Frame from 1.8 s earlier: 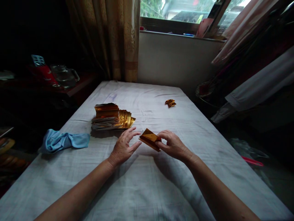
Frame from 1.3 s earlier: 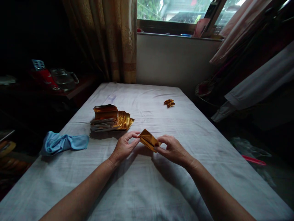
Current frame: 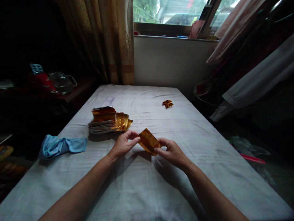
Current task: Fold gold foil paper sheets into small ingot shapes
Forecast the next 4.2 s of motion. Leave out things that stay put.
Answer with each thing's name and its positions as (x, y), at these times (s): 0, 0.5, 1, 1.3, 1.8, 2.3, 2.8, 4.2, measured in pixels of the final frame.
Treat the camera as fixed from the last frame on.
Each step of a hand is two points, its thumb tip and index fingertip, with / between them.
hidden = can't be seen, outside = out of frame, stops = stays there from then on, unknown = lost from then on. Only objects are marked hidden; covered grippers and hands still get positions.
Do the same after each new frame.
gold foil paper sheet: (148, 141) (145, 145) (141, 152) (141, 154) (141, 155) (141, 150) stops
left hand: (141, 139)/(139, 138) (142, 137)/(141, 136) (145, 143)/(149, 143) (147, 146)/(151, 146) (146, 144)/(150, 142) (143, 173)/(140, 160) (136, 160)/(137, 162) (132, 156)/(129, 161)
right hand: (155, 149)/(154, 148) (156, 145)/(152, 139) (154, 146)/(149, 144) (155, 151)/(150, 151) (154, 155)/(151, 155) (151, 154)/(150, 155) (151, 157)/(148, 156) (150, 150)/(153, 154)

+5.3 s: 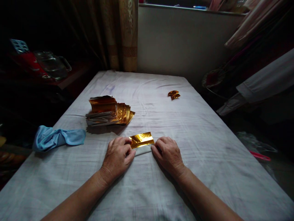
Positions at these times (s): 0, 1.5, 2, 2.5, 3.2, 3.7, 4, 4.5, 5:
gold foil paper sheet: (142, 143) (144, 148) (144, 142) (143, 139) (144, 130) (145, 143) (148, 140) (152, 139) (142, 147)
left hand: (133, 150)/(130, 156) (137, 154)/(138, 149) (133, 148)/(129, 132) (132, 139)/(130, 135) (129, 134)/(130, 133) (131, 147)/(135, 147) (135, 139)/(137, 140) (148, 126)/(150, 118) (145, 136)/(152, 132)
right hand: (153, 145)/(156, 150) (157, 148)/(154, 145) (154, 139)/(155, 136) (154, 136)/(154, 133) (158, 134)/(156, 133) (159, 148)/(154, 144) (157, 149)/(158, 132) (152, 136)/(152, 128) (164, 150)/(155, 136)

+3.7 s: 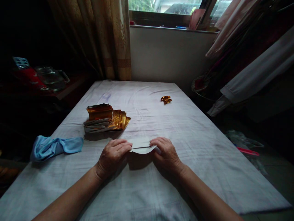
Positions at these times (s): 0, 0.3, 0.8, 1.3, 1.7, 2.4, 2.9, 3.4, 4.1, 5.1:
gold foil paper sheet: (141, 145) (143, 142) (146, 140) (138, 150) (141, 155) (141, 146) stops
left hand: (128, 150)/(132, 150) (131, 142)/(133, 143) (142, 129)/(144, 122) (141, 139)/(148, 135) (148, 142)/(155, 138) (136, 156)/(135, 159) (135, 152)/(135, 147) (146, 171)/(148, 157) (145, 170)/(147, 159) (144, 167)/(147, 158)
right hand: (155, 150)/(150, 146) (151, 150)/(152, 134) (146, 138)/(146, 130) (159, 151)/(150, 138) (151, 153)/(147, 154) (152, 152)/(149, 152) (152, 146)/(153, 151) stops

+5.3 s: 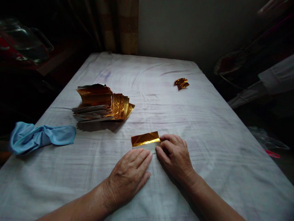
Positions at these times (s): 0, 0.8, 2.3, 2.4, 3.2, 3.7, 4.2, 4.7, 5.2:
gold foil paper sheet: (146, 142) (146, 142) (145, 143) (145, 143) (145, 144) (148, 144) (148, 143) (147, 146) (161, 138)
left hand: (149, 172)/(153, 157) (149, 172)/(153, 156) (141, 173)/(145, 158) (135, 175)/(140, 159) (132, 174)/(137, 160) (139, 147)/(139, 145) (148, 145)/(145, 136) (148, 146)/(145, 145) (165, 140)/(165, 138)
right hand: (160, 146)/(161, 151) (160, 145)/(160, 142) (151, 163)/(149, 144) (150, 163)/(150, 144) (151, 171)/(153, 148) (158, 168)/(158, 149) (167, 163)/(166, 150) (170, 161)/(169, 147) (175, 143)/(176, 124)

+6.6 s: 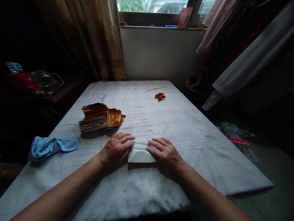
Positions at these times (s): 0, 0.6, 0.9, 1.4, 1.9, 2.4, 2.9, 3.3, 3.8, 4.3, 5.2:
left hand: (130, 145)/(133, 148) (126, 157)/(135, 152) (127, 167)/(134, 152) (130, 153)/(132, 154) (130, 150)/(132, 144) (138, 164)/(142, 156) (138, 171)/(142, 154) (138, 171)/(142, 154) (138, 170)/(143, 154) (138, 170)/(143, 154) (136, 172)/(142, 154)
right hand: (153, 152)/(146, 149) (152, 162)/(145, 158) (152, 162)/(146, 158) (151, 157)/(148, 158) (149, 150)/(151, 155) (149, 150)/(151, 155) (150, 150)/(151, 154) (149, 150)/(151, 154) (150, 151)/(152, 155) (151, 151)/(148, 141) (143, 170)/(142, 152)

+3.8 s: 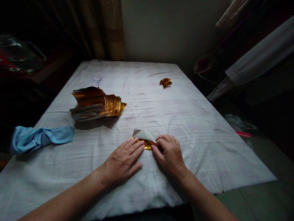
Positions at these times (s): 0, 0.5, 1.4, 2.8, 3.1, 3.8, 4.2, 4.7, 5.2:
left hand: (141, 165)/(146, 148) (141, 164)/(147, 148) (139, 166)/(146, 147) (138, 143)/(137, 142) (137, 140)/(137, 141) (139, 136)/(131, 138) (139, 135)/(130, 137) (138, 135)/(131, 138) (136, 138)/(135, 130)
right hand: (155, 144)/(156, 148) (155, 145)/(152, 134) (146, 164)/(145, 146) (151, 146)/(150, 143) (153, 145)/(151, 144) (153, 136)/(156, 141) (152, 136)/(156, 140) (152, 137)/(157, 141) (153, 136)/(154, 128)

